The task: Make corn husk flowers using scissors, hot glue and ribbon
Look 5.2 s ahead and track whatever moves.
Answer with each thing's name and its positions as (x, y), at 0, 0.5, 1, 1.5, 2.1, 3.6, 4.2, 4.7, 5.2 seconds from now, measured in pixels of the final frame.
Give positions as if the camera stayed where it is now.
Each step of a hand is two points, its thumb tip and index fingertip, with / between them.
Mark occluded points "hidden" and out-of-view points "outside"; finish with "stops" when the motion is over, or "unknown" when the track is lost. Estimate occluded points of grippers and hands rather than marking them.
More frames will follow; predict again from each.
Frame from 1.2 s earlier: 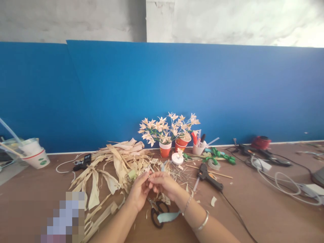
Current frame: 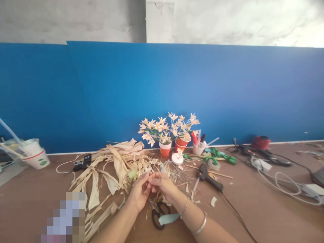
left hand: (150, 173)/(152, 176) (149, 173)/(151, 175) (149, 173)/(151, 174) (149, 173)/(147, 176) (149, 173)/(148, 177) (149, 173)/(144, 172) (151, 173)/(153, 175) (147, 170)/(152, 172) (147, 170)/(151, 171)

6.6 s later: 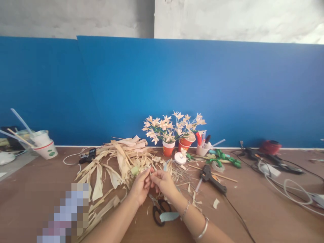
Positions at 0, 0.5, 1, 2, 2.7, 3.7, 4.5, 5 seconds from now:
right hand: (150, 175)/(151, 181) (150, 175)/(150, 182) (150, 176)/(151, 182) (150, 175)/(151, 182) (150, 176)/(152, 179) (158, 175)/(155, 171) (159, 171)/(157, 173) (157, 174)/(154, 175)

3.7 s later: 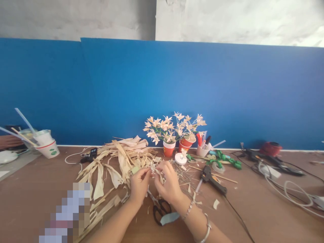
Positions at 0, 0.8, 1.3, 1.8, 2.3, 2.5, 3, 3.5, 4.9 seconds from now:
small corn husk flower: (153, 169) (153, 170) (153, 169) (154, 171) (153, 171) (155, 170) (155, 170) (158, 173) (153, 166)
left hand: (152, 172)/(152, 169) (152, 174)/(156, 173) (152, 172)/(154, 173) (152, 174)/(156, 172) (150, 175)/(155, 172) (151, 173)/(154, 172) (154, 174)/(156, 175) (157, 177)/(160, 179) (155, 170)/(156, 170)
right hand: (158, 175)/(155, 172) (159, 171)/(157, 173) (157, 174)/(155, 175) (158, 174)/(156, 171) (155, 176)/(154, 174) (163, 168)/(161, 168) (158, 168)/(159, 173) (167, 173)/(157, 173) (153, 177)/(152, 180)

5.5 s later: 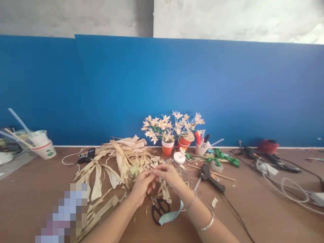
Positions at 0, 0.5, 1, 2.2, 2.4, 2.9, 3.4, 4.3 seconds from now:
small corn husk flower: (153, 168) (155, 170) (155, 171) (157, 171) stops
black hot glue gun: (209, 176) (209, 176) (209, 176) (209, 176) (206, 174) (195, 172) (172, 186) (171, 186)
right hand: (154, 171)/(154, 173) (156, 170)/(156, 174) (155, 170)/(157, 174) (209, 173)/(206, 171) (215, 182)/(211, 174) (192, 174)/(191, 173) (171, 188)/(171, 187) (173, 189)/(172, 188)

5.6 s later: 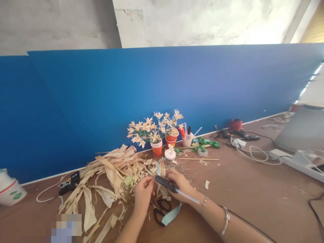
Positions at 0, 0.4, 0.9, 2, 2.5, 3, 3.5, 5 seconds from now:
small corn husk flower: (153, 175) (153, 176) (154, 176) (144, 172) (146, 170) (151, 173) stops
black hot glue gun: (167, 184) (167, 183) (168, 182) (196, 161) (198, 163) stops
light blue ribbon: (173, 213) (173, 213) (173, 213) (173, 213) (167, 182) (167, 185) (162, 185) (159, 174)
left hand: (156, 178)/(155, 180) (155, 178)/(155, 180) (155, 180)/(156, 181) (146, 173)/(146, 174) (147, 174)/(148, 175) (151, 176)/(152, 176) stops
right hand: (170, 188)/(170, 186) (171, 188)/(169, 186) (171, 186)/(169, 184) (204, 167)/(200, 160) (172, 221)/(167, 218) (158, 175)/(157, 177) (154, 174)/(157, 175) (154, 172)/(152, 175)

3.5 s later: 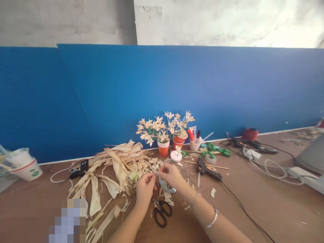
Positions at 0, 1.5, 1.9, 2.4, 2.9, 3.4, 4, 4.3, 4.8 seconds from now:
small corn husk flower: (155, 172) (155, 172) (155, 172) (155, 171) (153, 169) (152, 166) (151, 167) stops
light blue ribbon: (166, 186) (163, 174) (163, 174) (162, 174) (154, 171) (155, 170) (159, 184) stops
left hand: (156, 176)/(156, 176) (156, 176)/(157, 176) (155, 178)/(157, 177) (157, 177)/(158, 177) (153, 173)/(152, 173) (152, 171)/(150, 171) (150, 171)/(152, 168) (151, 172)/(154, 172) (153, 173)/(152, 175)
right hand: (159, 173)/(161, 174) (158, 171)/(156, 174) (158, 172)/(157, 175) (158, 172)/(156, 175) (154, 176)/(154, 178) (157, 176)/(156, 178) (155, 180)/(156, 182) (158, 181)/(158, 182) (158, 176)/(157, 181)

